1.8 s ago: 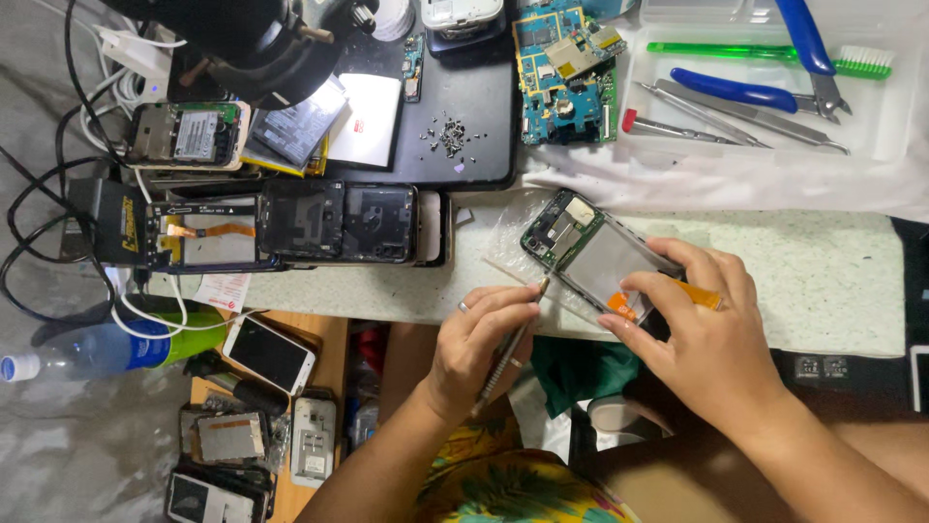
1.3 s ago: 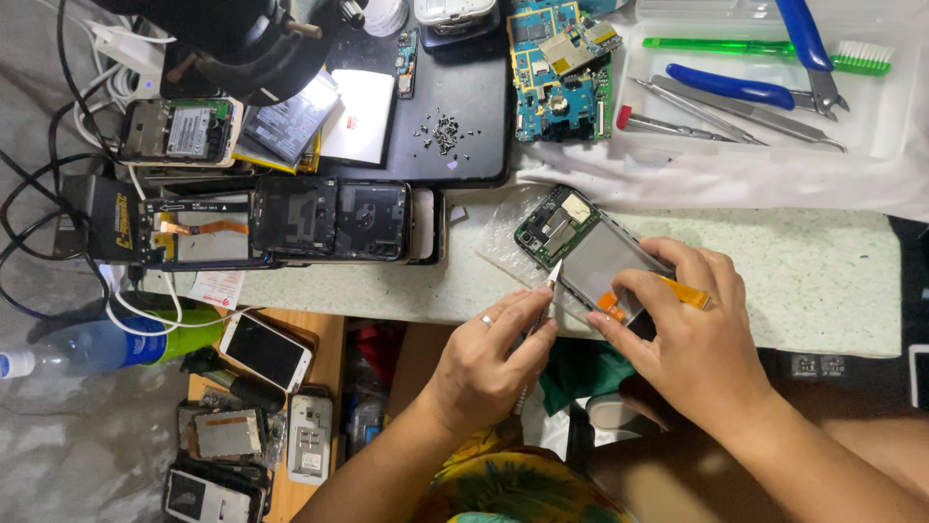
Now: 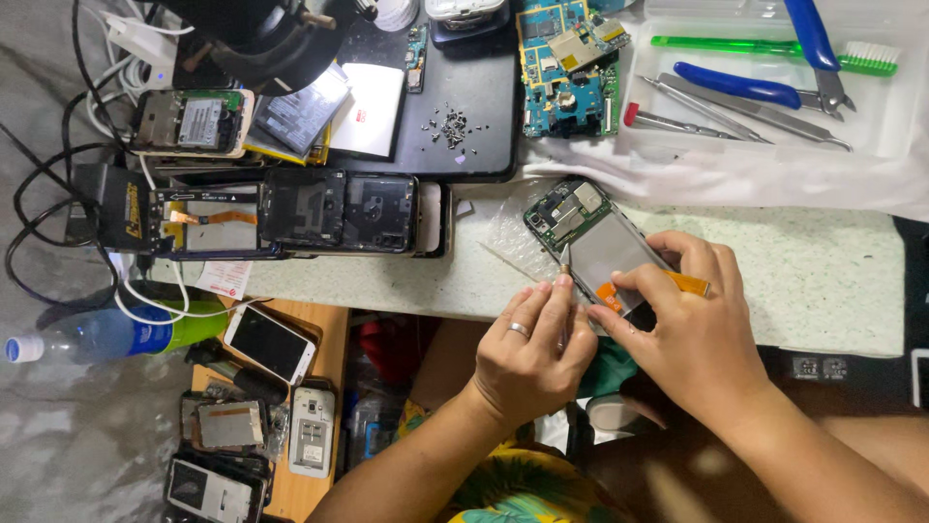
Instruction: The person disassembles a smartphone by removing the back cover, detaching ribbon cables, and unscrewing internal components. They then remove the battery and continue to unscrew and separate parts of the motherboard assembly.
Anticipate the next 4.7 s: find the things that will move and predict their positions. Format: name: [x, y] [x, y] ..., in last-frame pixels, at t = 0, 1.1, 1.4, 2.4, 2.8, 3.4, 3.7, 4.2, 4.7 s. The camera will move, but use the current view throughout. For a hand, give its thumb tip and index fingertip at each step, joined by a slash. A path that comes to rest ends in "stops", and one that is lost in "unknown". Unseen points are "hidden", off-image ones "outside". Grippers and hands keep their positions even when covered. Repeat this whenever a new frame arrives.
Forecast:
opened smartphone with green board and orange ribbon cables: [617, 261] [619, 264] [634, 262] [665, 258] stops
metal precision knife: [562, 320] [560, 320] [518, 344] [486, 242] [488, 240] [526, 342] [523, 350] [551, 372] [552, 362]
clear bubble wrap sheet: [552, 272] [552, 272] [593, 294] [621, 301] stops
left hand: [581, 325]/[577, 308] [570, 326]/[567, 322] [545, 317]/[548, 300] [521, 251]/[500, 233] [524, 256]/[502, 236] [559, 324]/[553, 311] [558, 323]/[551, 313] [574, 343]/[561, 341] [574, 343]/[556, 352]
right hand: [599, 315]/[625, 278] [604, 315]/[630, 280] [644, 316]/[661, 270] [655, 311]/[657, 215] [661, 307]/[658, 217] stops

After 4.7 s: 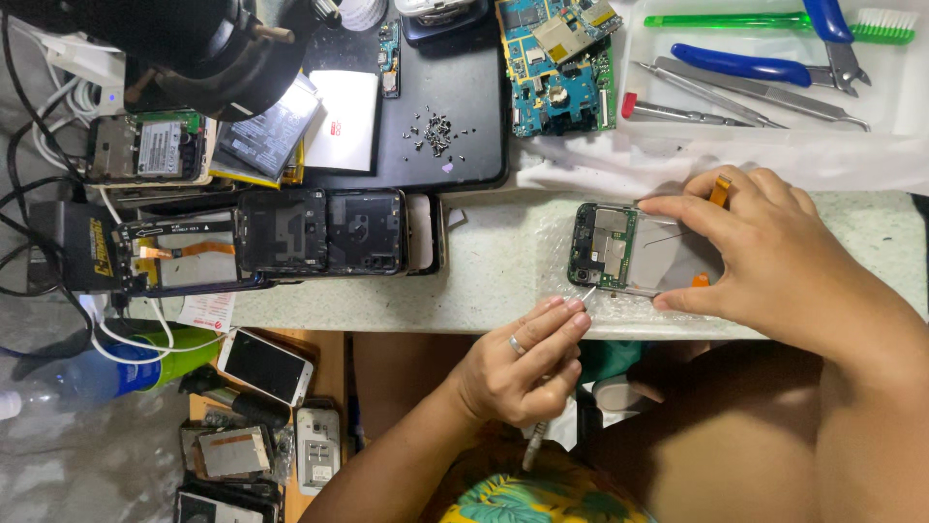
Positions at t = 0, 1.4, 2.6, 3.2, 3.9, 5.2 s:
metal precision knife: [556, 376] [543, 373] [512, 205] [494, 166] [500, 165] [553, 355]
left hand: [578, 354]/[559, 366] [564, 349]/[557, 349] [550, 211]/[524, 170] [535, 186]/[502, 149] [535, 187]/[506, 151] [572, 335]/[567, 334]

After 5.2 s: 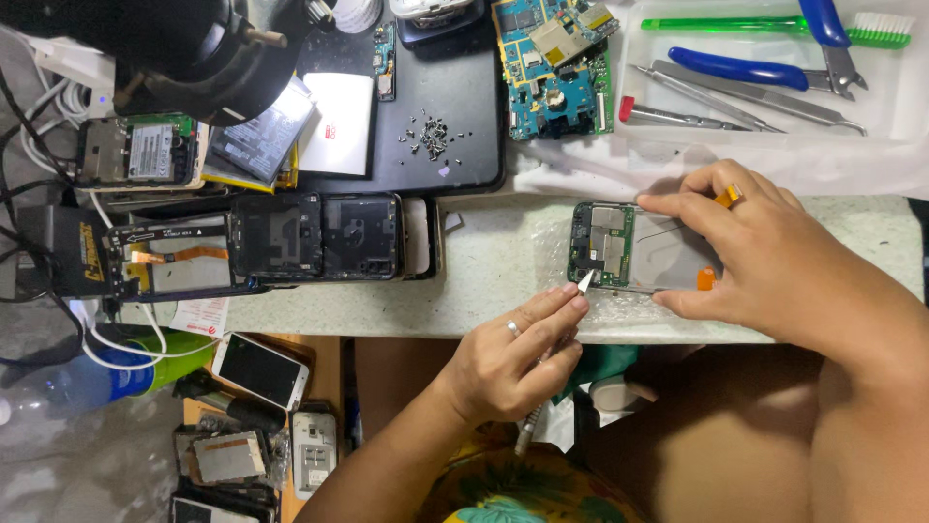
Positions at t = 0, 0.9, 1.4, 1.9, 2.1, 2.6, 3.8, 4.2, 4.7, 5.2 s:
left hand: [571, 343]/[566, 342] [579, 341]/[569, 339] [581, 337]/[570, 339] [575, 336]/[571, 330] [573, 337]/[567, 332] [573, 336]/[566, 332] [573, 341]/[566, 333] [574, 338]/[564, 337] [576, 329]/[555, 347] [575, 324]/[551, 355]
right hand: [670, 298]/[652, 205] [662, 299]/[651, 204] [662, 299]/[652, 206] [659, 301]/[652, 206] [660, 302]/[653, 207] [652, 303]/[649, 208] [599, 285]/[596, 254] [599, 270]/[599, 252] stops

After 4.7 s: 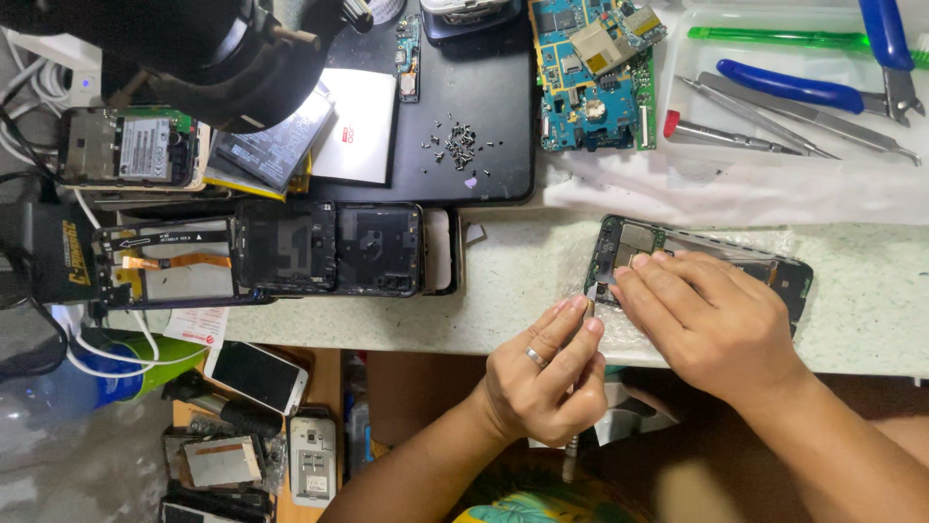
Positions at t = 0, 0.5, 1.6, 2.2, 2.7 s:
left hand: [600, 351]/[578, 370] [598, 346]/[574, 379] [600, 359]/[589, 362] [584, 346]/[581, 336] [595, 351]/[590, 345]

